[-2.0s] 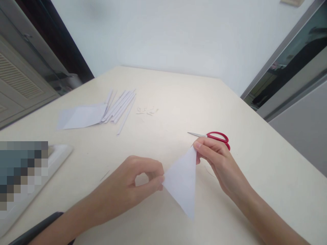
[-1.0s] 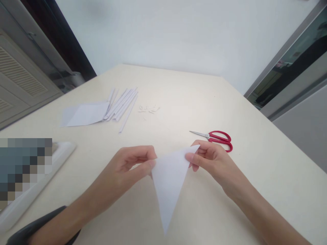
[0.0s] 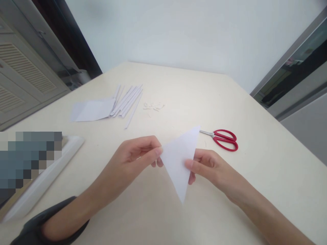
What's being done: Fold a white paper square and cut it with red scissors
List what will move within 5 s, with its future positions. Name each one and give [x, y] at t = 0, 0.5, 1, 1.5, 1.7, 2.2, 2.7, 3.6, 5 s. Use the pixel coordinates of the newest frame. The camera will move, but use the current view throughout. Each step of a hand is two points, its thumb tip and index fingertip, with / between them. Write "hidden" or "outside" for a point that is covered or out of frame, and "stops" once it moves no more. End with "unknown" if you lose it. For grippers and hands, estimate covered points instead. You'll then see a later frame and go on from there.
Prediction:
white folded paper triangle: [180, 161] [185, 156] [182, 147] [183, 143] [180, 145] [162, 166] [161, 167] [156, 173] [175, 180]
left hand: [163, 149]/[160, 164] [165, 150]/[165, 163] [161, 146]/[162, 159] [164, 150]/[162, 164] [166, 150]/[165, 160] [179, 165]/[176, 168] [177, 163]/[170, 165] [164, 143]/[158, 148] [177, 165]/[173, 172]
right hand: [182, 162]/[177, 170] [185, 157]/[189, 175] [183, 154]/[182, 178] [190, 150]/[199, 170] [188, 152]/[195, 170] [179, 170]/[189, 184] [177, 173]/[188, 187] [173, 179]/[189, 192] [184, 160]/[191, 171]

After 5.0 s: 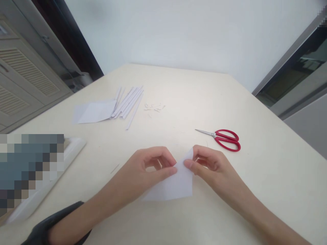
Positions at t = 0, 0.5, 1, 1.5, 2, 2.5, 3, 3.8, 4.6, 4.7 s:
white folded paper triangle: [176, 182] [175, 146] [174, 139] [171, 141] [155, 146] [150, 146] [148, 149] [143, 145] [122, 140] [122, 140]
red-handled scissors: [219, 137] [219, 137] [219, 137] [219, 137] [219, 137] [219, 137] [219, 137] [209, 140] [188, 174] [192, 179]
left hand: [179, 166]/[174, 174] [171, 157]/[176, 157] [169, 155]/[166, 153] [180, 174]/[185, 170] [177, 171]/[178, 181] [177, 171]/[175, 181] [176, 171]/[174, 184] [175, 164]/[173, 179] [162, 155]/[159, 170] [162, 154]/[159, 170]
right hand: [185, 162]/[192, 173] [192, 161]/[179, 158] [176, 171]/[178, 170] [183, 169]/[181, 179] [181, 174]/[183, 192] [182, 174]/[180, 190] [191, 160]/[190, 174] [215, 147]/[221, 152] [178, 201]/[190, 187] [183, 192]/[187, 199]

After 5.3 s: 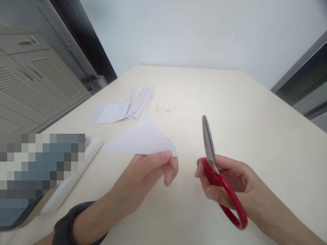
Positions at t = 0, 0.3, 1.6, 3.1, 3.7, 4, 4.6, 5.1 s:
white folded paper triangle: [143, 140] [144, 140] [138, 145] [139, 148] [139, 149] [139, 148] [144, 149] [146, 150]
red-handled scissors: [216, 174] [217, 181] [209, 192] [206, 190] stops
left hand: [174, 152]/[171, 174] [175, 153]/[171, 175] [177, 160]/[176, 169] [180, 162]/[180, 171] [179, 164]/[179, 174] [179, 163]/[181, 173] [183, 164]/[180, 177] [185, 168]/[181, 185]
right hand: [198, 188]/[199, 181] [212, 194]/[191, 183] [211, 203]/[194, 211] [196, 197]/[195, 215] [198, 192]/[198, 214] [201, 196]/[204, 219] [194, 193]/[197, 213] [192, 196]/[198, 214]

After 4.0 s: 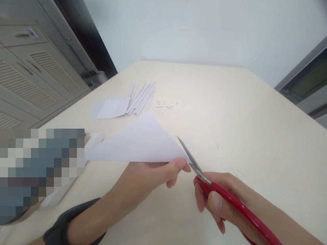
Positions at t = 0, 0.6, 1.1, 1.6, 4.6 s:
white folded paper triangle: [140, 144] [145, 145] [148, 146] [148, 147] [152, 150]
left hand: [181, 160]/[183, 170] [185, 161]/[182, 174] [187, 166]/[183, 182] [189, 161]/[174, 187] [184, 161]/[166, 188]
right hand: [206, 194]/[206, 217] [197, 191]/[199, 211] [196, 194]/[200, 212] [196, 190]/[204, 210] unknown

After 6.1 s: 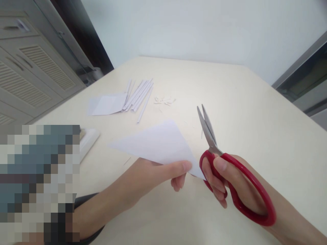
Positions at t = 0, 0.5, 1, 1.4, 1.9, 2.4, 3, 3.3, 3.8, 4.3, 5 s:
white folded paper triangle: [162, 147] [158, 138] [161, 139] [161, 142] [167, 149] [181, 178] [182, 155] [185, 176] [180, 180] [190, 165] [200, 147]
red-handled scissors: [220, 159] [221, 152] [224, 150] [222, 153] [220, 151] [220, 148] [221, 153] [216, 158] [211, 169] [223, 148] [239, 137]
left hand: [190, 162]/[178, 186] [184, 148]/[198, 164] [185, 150]/[202, 168] [189, 153]/[202, 170] [194, 168]/[198, 187] [191, 214]/[207, 232] [187, 153]/[194, 143] [198, 167]/[203, 156] [190, 151]/[189, 156] [188, 154]/[194, 156] [197, 170]/[189, 147]
right hand: [204, 157]/[213, 187] [205, 155]/[217, 180] [209, 152]/[218, 177] [206, 155]/[220, 181] [206, 151]/[218, 180] [203, 164]/[210, 174] [198, 164]/[207, 169] [198, 171]/[209, 175] [195, 185]/[209, 186] [202, 158]/[206, 165] [212, 152]/[220, 151]

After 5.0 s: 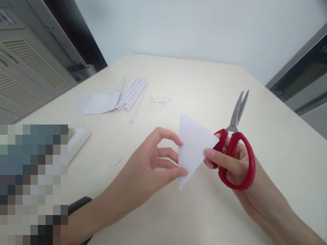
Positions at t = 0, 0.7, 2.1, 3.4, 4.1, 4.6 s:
white folded paper triangle: [193, 146] [192, 150] [184, 160] [125, 114] [136, 121] [139, 124]
red-handled scissors: [231, 136] [233, 135] [223, 142] hidden [199, 177] [197, 176]
left hand: [189, 170]/[182, 147] [194, 188]/[194, 194] [196, 208]/[201, 210] [165, 138]/[168, 153] [174, 150]/[176, 164] [176, 151]/[177, 170]
right hand: [205, 151]/[213, 151] [204, 152]/[216, 159] [202, 160]/[210, 165] unknown

